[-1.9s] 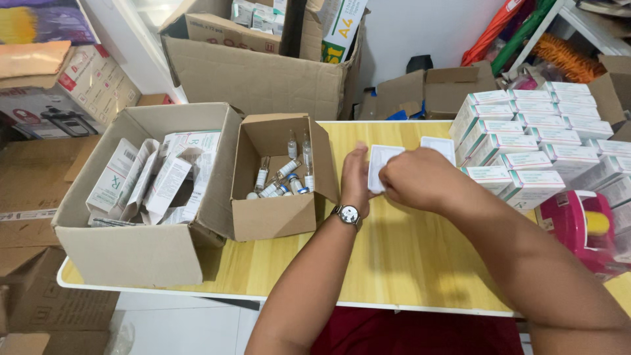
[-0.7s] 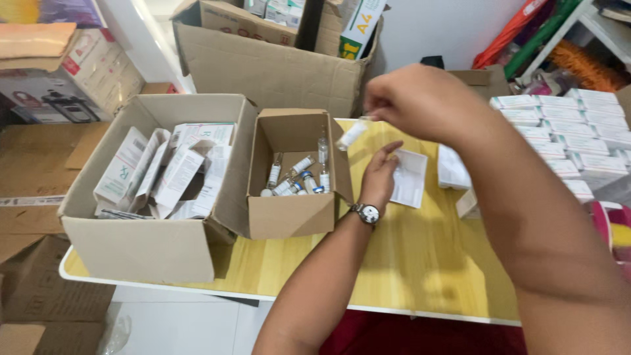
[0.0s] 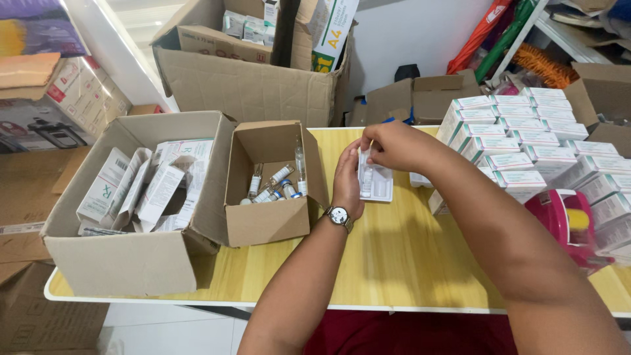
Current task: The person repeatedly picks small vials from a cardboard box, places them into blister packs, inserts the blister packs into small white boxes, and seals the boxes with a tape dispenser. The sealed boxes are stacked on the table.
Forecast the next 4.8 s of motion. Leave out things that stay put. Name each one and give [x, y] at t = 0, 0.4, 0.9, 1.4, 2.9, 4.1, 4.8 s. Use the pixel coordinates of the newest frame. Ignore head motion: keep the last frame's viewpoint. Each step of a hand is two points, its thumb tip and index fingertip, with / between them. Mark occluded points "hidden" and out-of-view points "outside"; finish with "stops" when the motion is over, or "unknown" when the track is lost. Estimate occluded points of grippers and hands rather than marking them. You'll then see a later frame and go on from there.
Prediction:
small vial with blue cap: hidden hidden hidden hidden [371, 149] [372, 183] hidden
white plastic blister tray: [376, 177] [375, 176] [382, 161] [384, 158] [369, 171] [370, 176] [375, 171]
left hand: [353, 151]/[364, 139] [352, 150]/[361, 138] [368, 152]/[370, 143] [377, 161]/[375, 142] [359, 158]/[355, 139] [362, 163]/[360, 144] [366, 161]/[372, 156]
right hand: [368, 163]/[368, 151] [355, 147]/[352, 133] [261, 168]/[259, 163] [272, 198]/[258, 189] [365, 162]/[373, 143] [374, 181]/[379, 160] [172, 178]/[166, 172]

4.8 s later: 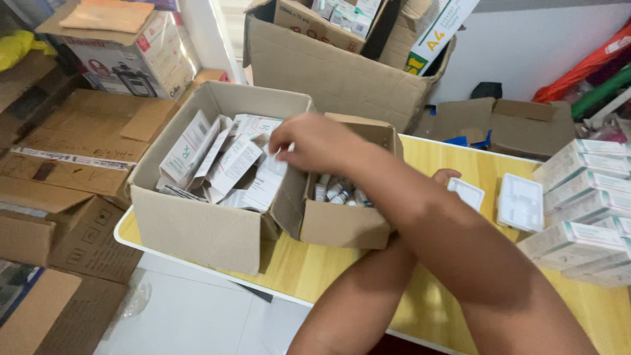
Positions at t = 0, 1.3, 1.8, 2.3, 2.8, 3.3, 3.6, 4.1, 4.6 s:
white plastic blister tray: [465, 195] [465, 199] [462, 207] [464, 192] [472, 192] [482, 193] [483, 193] [488, 191] [489, 194]
folded white paper leaflet: hidden [254, 135] [491, 181] [495, 188] [474, 186] [483, 187] [484, 187] [489, 187] [491, 189]
left hand: [459, 182]/[464, 177] [455, 188]/[459, 169] [463, 180]/[462, 167] [452, 177]/[452, 159] [464, 175]/[455, 155] [478, 178]/[468, 162] [478, 181]/[479, 175] [478, 182]/[484, 171] [484, 188]/[486, 173]
right hand: [279, 159]/[274, 152] [271, 129]/[266, 120] [499, 179]/[502, 154] [501, 195]/[505, 181] [485, 201]/[506, 177] [490, 195]/[508, 170] [492, 193]/[509, 173] [510, 188]/[517, 174] [508, 185]/[511, 180]

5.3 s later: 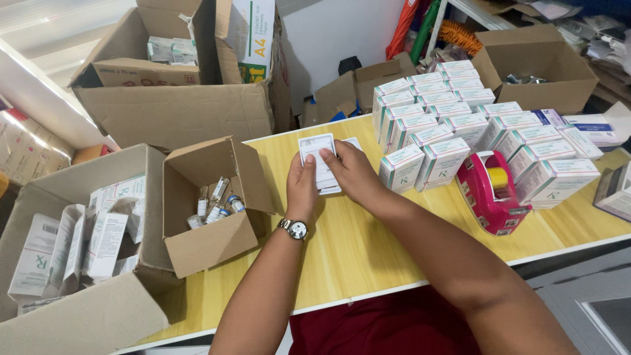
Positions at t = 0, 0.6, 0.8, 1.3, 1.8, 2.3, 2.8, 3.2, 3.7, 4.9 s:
white plastic blister tray: [320, 166] [300, 163] [300, 163] [305, 165] [313, 169] [324, 187] hidden hidden hidden hidden
folded white paper leaflet: [319, 162] [300, 160] [299, 160] [304, 163] [313, 167] [324, 186] hidden hidden hidden hidden
small white Rx medicine carton: [106, 245] [106, 245] [106, 245] [106, 245] [106, 245] [90, 251] [233, 122] [325, 130] [322, 155] [320, 163]
left hand: [307, 157]/[313, 147] [289, 157]/[294, 153] [289, 156]/[293, 153] [296, 157]/[299, 153] [302, 174]/[291, 165] [311, 181]/[304, 178] [305, 173]/[285, 154] [337, 174]/[285, 138] [333, 172]/[286, 146] [330, 185]/[319, 191]
right hand: [325, 149]/[324, 147] [321, 169]/[315, 146] [321, 170]/[315, 146] [306, 172]/[304, 158] [124, 212]/[114, 208] [90, 253]/[88, 250] [249, 143]/[238, 112] [341, 141]/[341, 116] [334, 164]/[344, 134] [358, 173]/[353, 163]

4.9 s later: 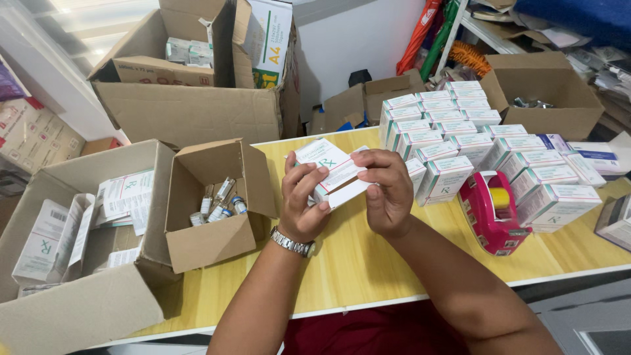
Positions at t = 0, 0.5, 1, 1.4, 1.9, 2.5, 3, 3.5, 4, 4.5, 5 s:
white plastic blister tray: hidden hidden hidden hidden hidden [324, 195] [322, 209] [348, 163] [351, 156] stops
folded white paper leaflet: hidden hidden hidden hidden hidden [324, 194] [322, 207] [347, 162] [352, 156] [353, 152] [355, 151]
small white Rx medicine carton: [330, 172] [333, 171] [328, 173] [331, 171] [332, 172] [301, 151] [296, 154] [297, 154] [300, 156] [306, 160] [308, 159]
left hand: [339, 194]/[328, 200] [340, 201]/[334, 206] [327, 195]/[320, 195] [328, 194]/[323, 196] [343, 193]/[347, 189] [304, 161]/[269, 149] [289, 153]/[278, 155] [291, 154]/[283, 159] [291, 162]/[275, 159] [300, 165]/[288, 163] [300, 168]/[286, 166]
right hand: [369, 184]/[365, 174] [363, 196]/[368, 183] [355, 198]/[360, 188] [357, 194]/[361, 188] [355, 177]/[370, 173] [322, 189]/[330, 151] [318, 219]/[334, 179] [336, 167]/[364, 145] [337, 159]/[368, 136] [342, 154]/[364, 129] [345, 155]/[364, 123]

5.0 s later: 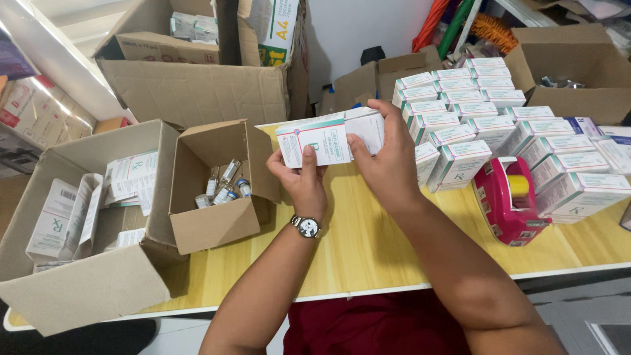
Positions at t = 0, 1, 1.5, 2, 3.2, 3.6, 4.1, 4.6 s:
folded white paper leaflet: [364, 133] [350, 142] hidden hidden hidden hidden hidden hidden
small white Rx medicine carton: [314, 142] [348, 171] [341, 170] [349, 171] [353, 171] [352, 161] [349, 160] [342, 168]
left hand: [306, 151]/[292, 148] [355, 192]/[338, 162] [346, 189]/[328, 162] [348, 191]/[335, 165] [351, 191]/[340, 165] [327, 172]/[338, 151] [346, 176]/[326, 137] [337, 182]/[321, 148]
right hand: [353, 137]/[374, 103] [352, 156]/[349, 142] [342, 160]/[340, 151] [348, 163]/[349, 160] [362, 171]/[357, 171] [359, 167]/[360, 165] [361, 146]/[363, 141] [350, 150]/[352, 139]

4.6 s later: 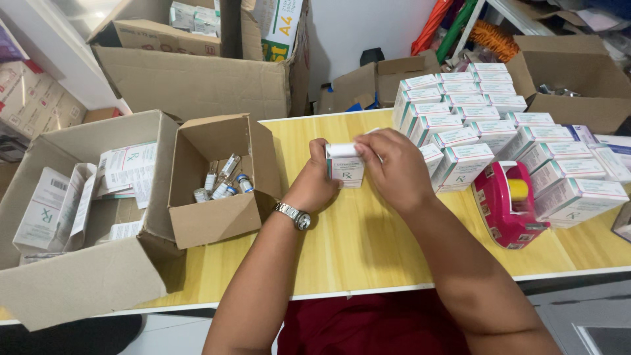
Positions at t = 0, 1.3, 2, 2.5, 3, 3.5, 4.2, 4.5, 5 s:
small white Rx medicine carton: [346, 166] [349, 166] [343, 153] [342, 156] [352, 162] stops
left hand: [340, 180]/[326, 145] [343, 183]/[330, 148] [341, 162]/[325, 141] [340, 159]/[336, 134] [370, 175]/[353, 147] [542, 260]/[537, 180] [554, 252]/[538, 174] stops
right hand: [357, 148]/[359, 136] [351, 158]/[350, 153] [398, 141]/[379, 125] [502, 178]/[509, 186] [561, 218]/[543, 223] [543, 215]/[534, 224] [561, 209]/[548, 210] [570, 213]/[556, 217] [569, 225]/[559, 232]

